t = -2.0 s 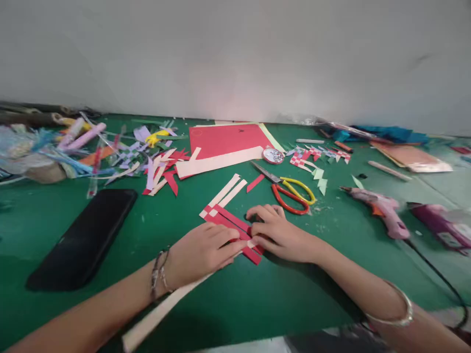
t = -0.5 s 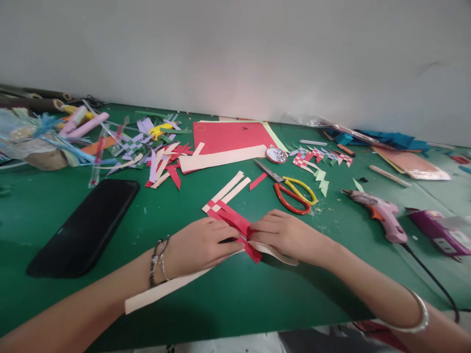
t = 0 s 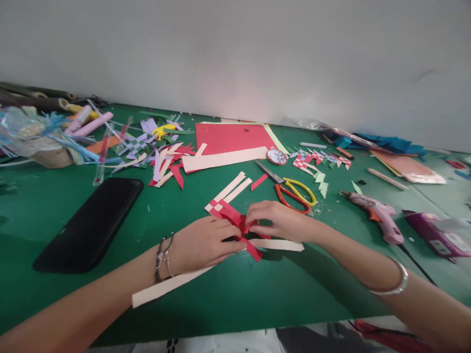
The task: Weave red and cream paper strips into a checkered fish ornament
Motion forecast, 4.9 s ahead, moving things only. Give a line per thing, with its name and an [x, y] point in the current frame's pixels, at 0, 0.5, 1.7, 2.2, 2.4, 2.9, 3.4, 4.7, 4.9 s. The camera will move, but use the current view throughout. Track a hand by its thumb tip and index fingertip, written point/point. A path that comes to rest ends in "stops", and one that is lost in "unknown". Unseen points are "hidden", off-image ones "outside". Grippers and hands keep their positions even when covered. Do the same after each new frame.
long cream paper strip: [206, 270] [205, 271] [214, 262] [222, 273] [227, 278] [240, 294] [245, 273] [228, 258] [228, 257]
red and cream woven paper piece: [232, 214] [232, 213] [234, 216] [232, 218] [230, 217] [230, 217] [233, 217] [240, 226] [240, 226]
left hand: [235, 249]/[245, 248] [234, 251]/[243, 248] [134, 288]/[197, 278] unknown
right hand: [249, 232]/[245, 235] [251, 235]/[247, 241] [242, 220]/[240, 224] [242, 218]/[240, 223] [240, 217]/[238, 223] [235, 217]/[232, 220] [238, 217]/[235, 220] [238, 215]/[236, 219] [242, 215]/[239, 211]

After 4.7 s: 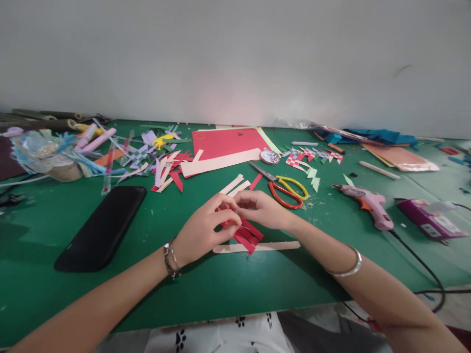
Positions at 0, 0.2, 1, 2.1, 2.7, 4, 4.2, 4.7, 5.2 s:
red and cream woven paper piece: [234, 221] [234, 221] [232, 219] [233, 221] [233, 220] [232, 212] [232, 211] stops
left hand: [235, 221]/[239, 230] [234, 219]/[239, 226] [229, 215]/[236, 221] [231, 213]/[234, 220] [235, 219]/[237, 225] [236, 222]/[239, 228] [236, 222]/[239, 228] [235, 218]/[238, 223] [239, 219]/[242, 221]
right hand: [232, 211]/[231, 215] [236, 210]/[232, 208] [269, 244]/[265, 244] [267, 233]/[256, 234] [254, 230]/[248, 220] [250, 229]/[243, 221] [250, 229]/[243, 219] [246, 218]/[239, 211] [242, 214]/[237, 201]

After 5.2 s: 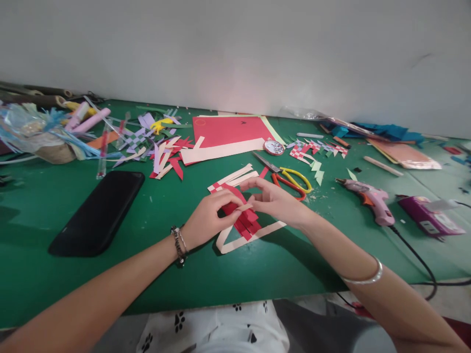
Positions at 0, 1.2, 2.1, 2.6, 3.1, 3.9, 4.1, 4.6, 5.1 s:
long cream paper strip: [227, 247] [242, 261] [236, 268] [236, 268] [236, 268] [233, 263] [233, 260] [240, 255] [232, 246]
left hand: [242, 209]/[245, 211] [231, 201]/[236, 205] [232, 201]/[236, 206] [231, 200]/[236, 204] [232, 201]/[237, 205] [235, 200]/[228, 207] [233, 201]/[228, 207] [227, 196]/[224, 203] [219, 190]/[214, 197]
right hand: [245, 204]/[241, 190] [269, 236]/[266, 235] [255, 246]/[253, 237] [245, 235]/[237, 232] [241, 212]/[236, 217] [236, 199]/[241, 203] [235, 197]/[240, 201] [249, 226]/[252, 222] [250, 245]/[247, 248]

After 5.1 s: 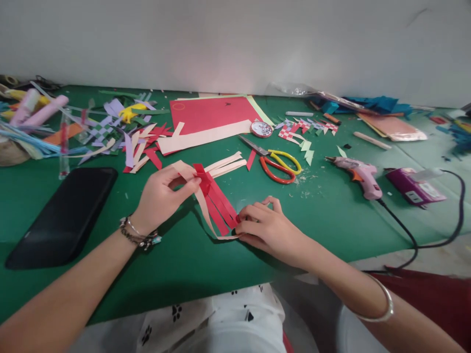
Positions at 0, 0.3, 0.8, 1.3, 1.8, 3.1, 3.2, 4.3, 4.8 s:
long cream paper strip: [218, 237] [217, 243] [211, 251] [208, 249] [208, 248] [211, 239] [211, 240] [208, 213] [198, 219]
left hand: [199, 179]/[194, 187] [199, 180]/[194, 190] [203, 183]/[198, 193] [202, 184]/[198, 193] [205, 183]/[200, 194] [204, 184]/[203, 191] [204, 184]/[202, 192] [204, 187]/[193, 200] [163, 214]/[196, 195]
right hand: [238, 234]/[236, 236] [239, 239]/[236, 243] [223, 243]/[215, 222] [216, 223]/[218, 222] [221, 252]/[222, 235] [224, 236]/[225, 226] [221, 234]/[223, 224] [209, 218]/[210, 215] [207, 221]/[209, 219]

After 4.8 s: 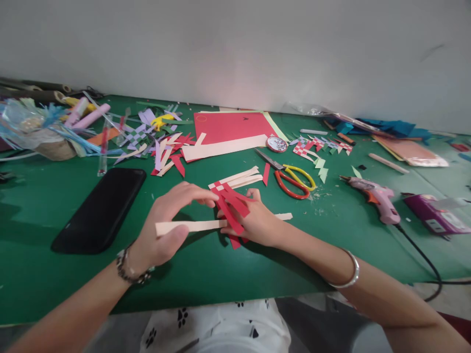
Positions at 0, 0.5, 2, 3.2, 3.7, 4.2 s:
long cream paper strip: [219, 225] [221, 235] [218, 210] [230, 211] [226, 216] [228, 219]
left hand: [204, 217]/[223, 203] [174, 281]/[204, 248] [209, 219]/[217, 208] [225, 240]/[233, 212] [218, 224]/[229, 215] [218, 231]/[229, 220]
right hand: [223, 227]/[224, 226] [224, 224]/[223, 225] [245, 210]/[240, 215] [243, 215]/[240, 216] [241, 207]/[239, 216] [241, 207]/[233, 213]

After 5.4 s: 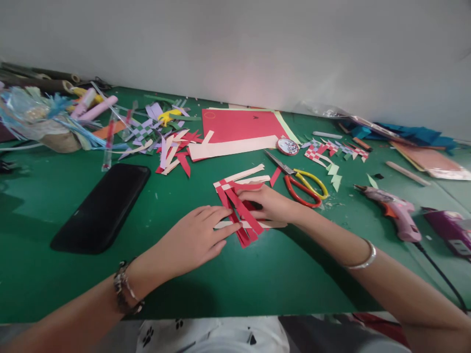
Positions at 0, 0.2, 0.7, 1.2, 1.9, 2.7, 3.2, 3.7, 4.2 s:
left hand: [223, 238]/[239, 228] [226, 244]/[242, 228] [226, 244]/[239, 230] [227, 243]/[241, 229] [226, 243]/[237, 230] [228, 243]/[237, 227] [227, 245]/[235, 221] [228, 235]/[235, 220] [228, 226]/[232, 198]
right hand: [239, 216]/[238, 212] [239, 216]/[240, 212] [239, 208]/[239, 211] [236, 196]/[239, 202] [235, 194]/[243, 197] [240, 199]/[241, 205] [251, 209]/[238, 211] [265, 223]/[254, 213] [266, 216]/[256, 212]

